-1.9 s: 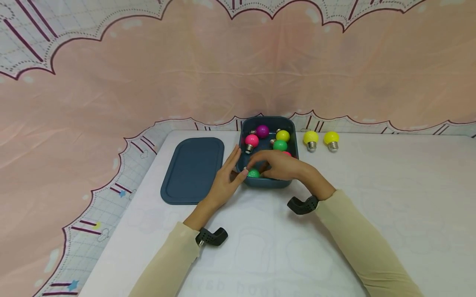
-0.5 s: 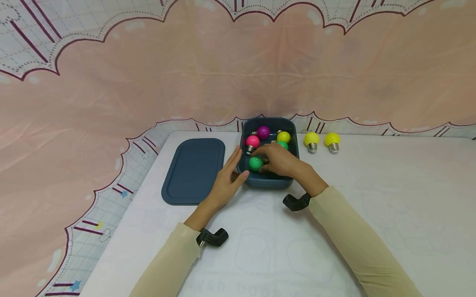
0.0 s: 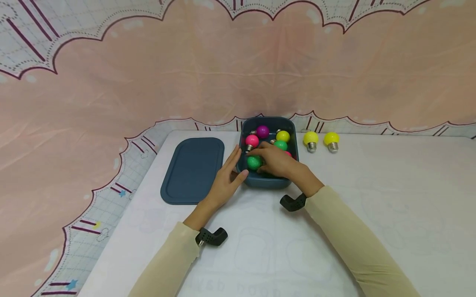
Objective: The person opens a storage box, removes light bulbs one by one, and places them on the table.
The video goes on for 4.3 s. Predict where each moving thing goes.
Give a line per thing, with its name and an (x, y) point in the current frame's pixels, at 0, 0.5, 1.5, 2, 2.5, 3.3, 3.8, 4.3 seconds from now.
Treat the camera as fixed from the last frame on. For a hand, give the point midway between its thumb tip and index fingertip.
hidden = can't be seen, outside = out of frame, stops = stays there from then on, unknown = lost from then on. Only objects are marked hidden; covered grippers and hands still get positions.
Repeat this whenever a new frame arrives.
green light bulb: (254, 163) (258, 152) (313, 128) (334, 125) (352, 127) (351, 139) stops
right hand: (247, 164) (251, 153) (304, 127) (324, 123) (346, 124) (347, 133) stops

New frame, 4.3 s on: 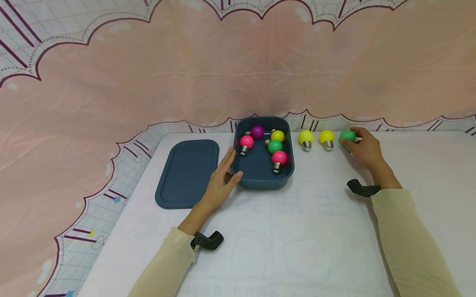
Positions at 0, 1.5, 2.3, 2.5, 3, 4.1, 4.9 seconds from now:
right hand: (342, 133) (341, 135) (344, 135) (344, 135) (340, 133) (345, 127) (273, 137)

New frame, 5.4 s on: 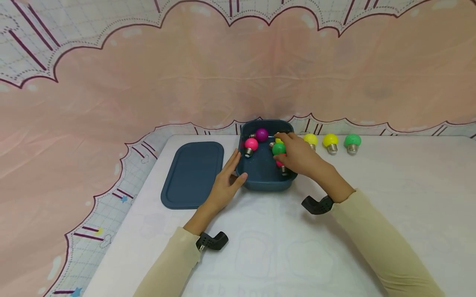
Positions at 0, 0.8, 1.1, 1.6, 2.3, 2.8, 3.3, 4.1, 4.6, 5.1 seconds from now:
pink light bulb: (282, 166) (277, 164) (273, 163) (266, 162) (261, 163) (266, 151) (286, 141) (333, 129) (364, 125) (377, 128)
right hand: (269, 147) (268, 157) (263, 156) (256, 159) (251, 162) (257, 152) (277, 141) (325, 128) (356, 121) (370, 124)

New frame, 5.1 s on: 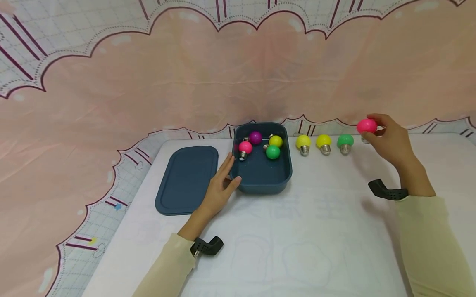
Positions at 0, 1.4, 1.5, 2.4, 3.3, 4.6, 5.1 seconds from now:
pink light bulb: (367, 128) (362, 143) stops
right hand: (360, 124) (357, 140) (357, 140) (357, 140) (361, 126) (297, 126) (265, 142)

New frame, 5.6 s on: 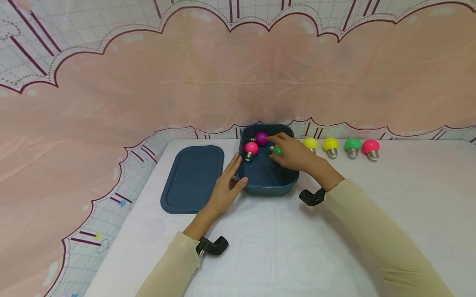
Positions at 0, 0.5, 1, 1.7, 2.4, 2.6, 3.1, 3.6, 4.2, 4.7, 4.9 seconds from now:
green light bulb: (277, 152) (273, 155) (265, 157) (265, 159) (269, 152) (275, 147) (297, 146) (310, 157) (315, 168) stops
right hand: (263, 148) (262, 152) (261, 156) (258, 159) (264, 152) (272, 147) (292, 146) (304, 157) (309, 166) stops

